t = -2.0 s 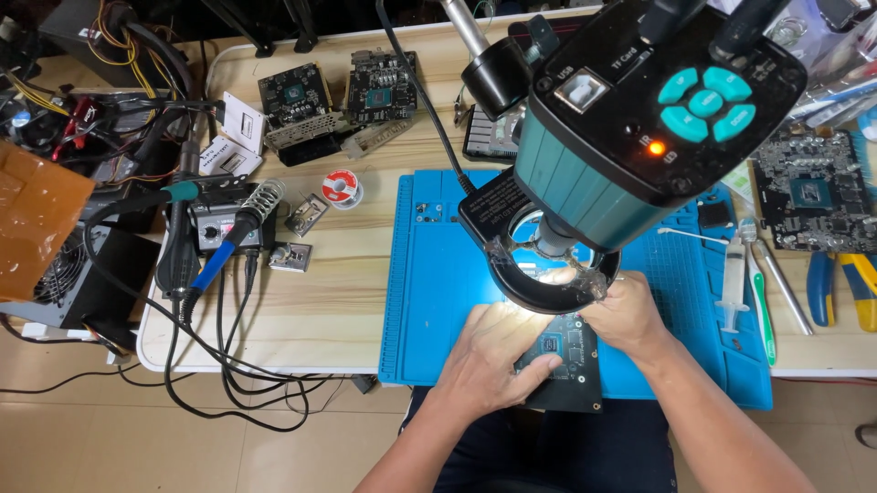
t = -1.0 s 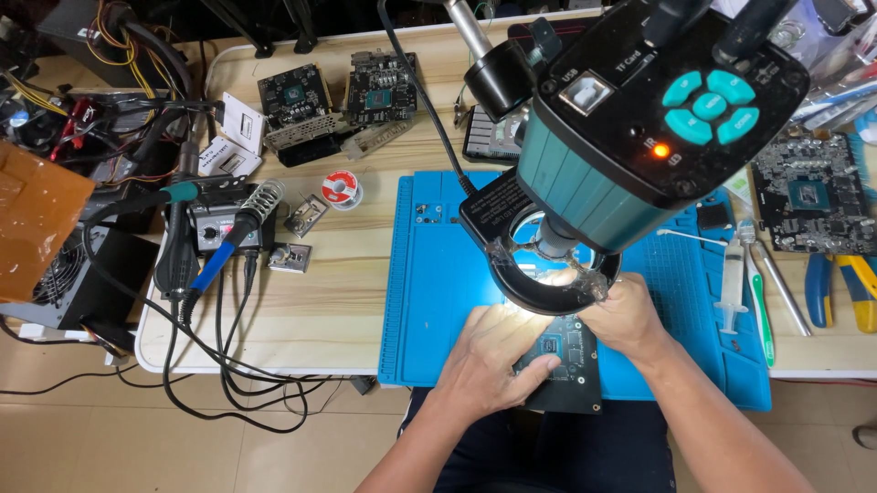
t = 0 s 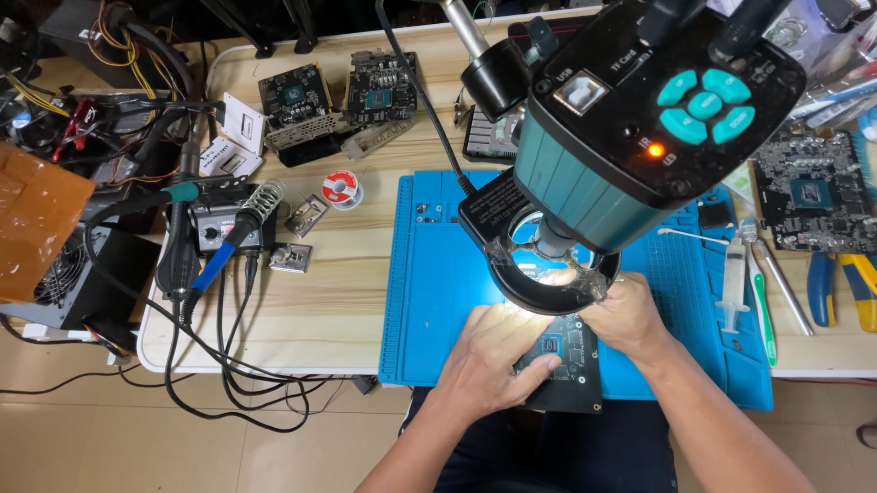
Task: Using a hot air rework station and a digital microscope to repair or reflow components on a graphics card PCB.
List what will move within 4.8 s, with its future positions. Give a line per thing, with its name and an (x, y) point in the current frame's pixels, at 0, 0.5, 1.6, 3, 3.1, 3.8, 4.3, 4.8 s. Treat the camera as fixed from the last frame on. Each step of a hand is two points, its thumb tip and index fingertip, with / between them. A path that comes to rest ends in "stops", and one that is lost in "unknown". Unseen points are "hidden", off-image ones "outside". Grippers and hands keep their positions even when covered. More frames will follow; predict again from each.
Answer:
metal tweezers: hidden hidden hidden hidden hidden hidden (621, 279) (643, 286)
left hand: (555, 354)/(554, 315) (559, 357)/(560, 316) (558, 357)/(561, 315) (557, 359)/(559, 316) (557, 359)/(559, 316) (556, 358)/(558, 316) (553, 363)/(554, 322) (541, 404)/(549, 385)
right hand: (567, 292)/(571, 298) (569, 293)/(572, 295) (572, 292)/(567, 288) (567, 293)/(563, 286) (567, 293)/(562, 286) (565, 293)/(562, 286) (573, 286)/(571, 275) (622, 265)/(625, 257)

